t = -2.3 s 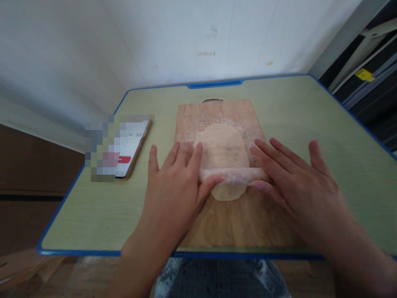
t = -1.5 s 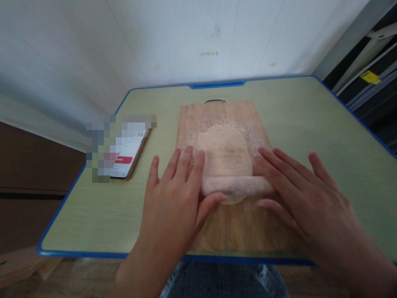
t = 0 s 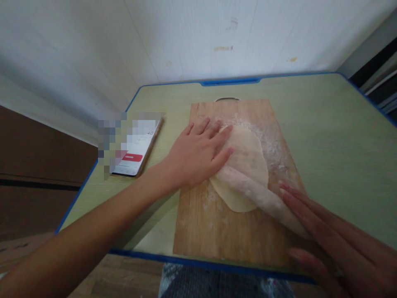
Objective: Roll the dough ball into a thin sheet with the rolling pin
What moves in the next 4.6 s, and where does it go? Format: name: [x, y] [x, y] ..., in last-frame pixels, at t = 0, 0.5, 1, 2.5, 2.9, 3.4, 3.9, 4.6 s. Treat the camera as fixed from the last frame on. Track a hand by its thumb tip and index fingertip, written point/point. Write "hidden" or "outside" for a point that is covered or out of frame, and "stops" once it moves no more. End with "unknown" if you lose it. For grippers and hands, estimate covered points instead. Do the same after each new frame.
wooden rolling pin: [249, 188] [253, 190] [251, 189] [250, 192] [250, 192] [247, 193] [246, 195] [245, 190]
left hand: [233, 147]/[232, 125] [230, 149]/[231, 127] [228, 149]/[232, 132] [218, 148]/[221, 130] [214, 149]/[218, 131] [208, 151]/[216, 130] stops
right hand: [297, 244]/[290, 202] [295, 240]/[289, 197] [294, 247]/[289, 202] [298, 255]/[284, 206] [293, 254]/[280, 207] [296, 255]/[286, 207] [293, 253]/[278, 209] [296, 254]/[277, 210]

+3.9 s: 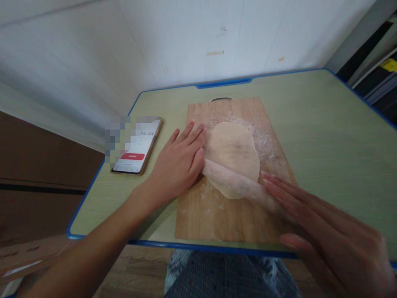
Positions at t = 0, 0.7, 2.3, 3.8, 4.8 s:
wooden rolling pin: [238, 183] [238, 178] [235, 178] [232, 184] [228, 188]
left hand: [202, 147]/[207, 130] [203, 145]/[209, 130] [220, 140]/[223, 120] [212, 148]/[218, 130] [205, 153]/[212, 134]

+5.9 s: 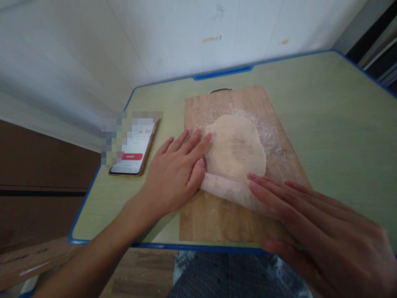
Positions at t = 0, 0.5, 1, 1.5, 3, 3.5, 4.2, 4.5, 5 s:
wooden rolling pin: [232, 190] [235, 185] [235, 182] [228, 197] [222, 160] [231, 169] [234, 171] [236, 176] [241, 176]
left hand: [200, 160]/[208, 138] [208, 149]/[214, 128] [214, 144]/[220, 122] [200, 161]/[208, 138] [227, 191]/[215, 148] [240, 210]/[229, 156] [242, 207]/[232, 163] [241, 216]/[231, 167] [246, 220]/[240, 167]
right hand: [265, 232]/[250, 191] [268, 226]/[250, 187] [272, 227]/[255, 184] [257, 251]/[240, 213] [214, 121]/[207, 111] [231, 126]/[220, 112] [225, 130]/[215, 114] [231, 131]/[219, 113] [232, 131]/[220, 112]

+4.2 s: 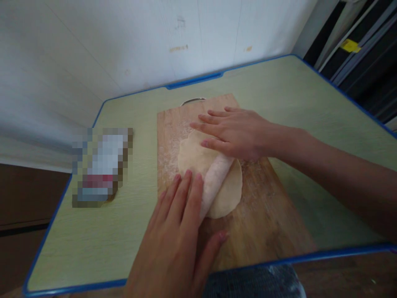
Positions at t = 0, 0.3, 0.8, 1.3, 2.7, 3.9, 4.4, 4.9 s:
wooden rolling pin: [210, 185] [211, 190] [215, 190] [217, 189] [220, 190] [220, 188] [221, 190] [222, 191]
left hand: [217, 226]/[205, 178] [217, 235]/[202, 184] [223, 239]/[208, 185] [229, 237]/[213, 184] [244, 247]/[223, 192] [240, 245]/[223, 191] [232, 240]/[217, 188] [233, 236]/[209, 182]
right hand: [198, 142]/[188, 125] [204, 142]/[192, 124] [204, 143]/[192, 123] [206, 143]/[193, 123] [213, 138]/[190, 115] [217, 137]/[194, 116] [224, 136]/[200, 115] [231, 137]/[207, 112]

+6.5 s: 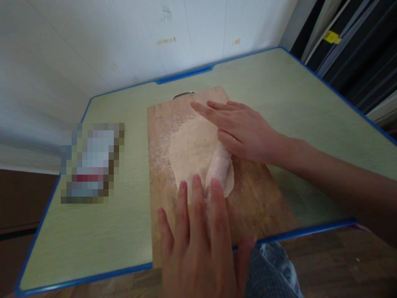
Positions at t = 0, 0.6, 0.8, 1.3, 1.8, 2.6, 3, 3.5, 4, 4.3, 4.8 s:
wooden rolling pin: [215, 179] [212, 180] [210, 178] [214, 168] [217, 168] [221, 170] [223, 171] [224, 171] [227, 174] [230, 175] [240, 182]
left hand: [233, 232]/[213, 184] [222, 220]/[211, 179] [215, 215]/[207, 172] [234, 199]/[211, 157] [238, 205]/[218, 159] [256, 209]/[231, 161] [258, 212]/[240, 162] [254, 210]/[246, 164] [258, 211]/[251, 170] [268, 209]/[264, 171] [318, 243]/[292, 194]
right hand: [216, 130]/[187, 106] [211, 131]/[185, 111] [202, 130]/[175, 114] [177, 128]/[171, 104] [178, 134]/[168, 107] [179, 132]/[165, 101] [185, 133]/[168, 103] [188, 130]/[169, 104] [198, 128]/[177, 105] [211, 127]/[186, 107] [228, 126]/[204, 105]

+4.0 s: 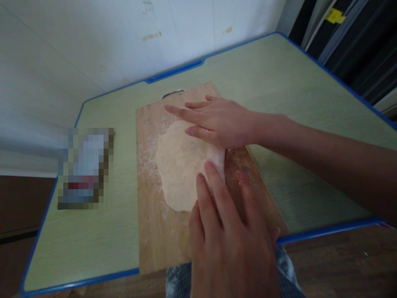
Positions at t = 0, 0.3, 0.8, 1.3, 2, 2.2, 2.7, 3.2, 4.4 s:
wooden rolling pin: [215, 177] [219, 179] [230, 185] [209, 175] [180, 165] [180, 162] [187, 176] [186, 175] [188, 184]
left hand: [249, 215]/[240, 174] [259, 213]/[254, 174] [312, 249]/[286, 197] [230, 224]/[229, 183] [155, 184]/[159, 162] [155, 181]/[151, 155] [188, 197]/[149, 164] [186, 192]/[147, 159] [186, 197]/[147, 163]
right hand: [186, 129]/[163, 106] [199, 128]/[172, 107] [216, 126]/[192, 104] [176, 122]/[162, 98] [155, 120]/[146, 95] [153, 122]/[142, 95] [165, 138]/[159, 106] [159, 142]/[160, 107] [164, 150]/[161, 113]

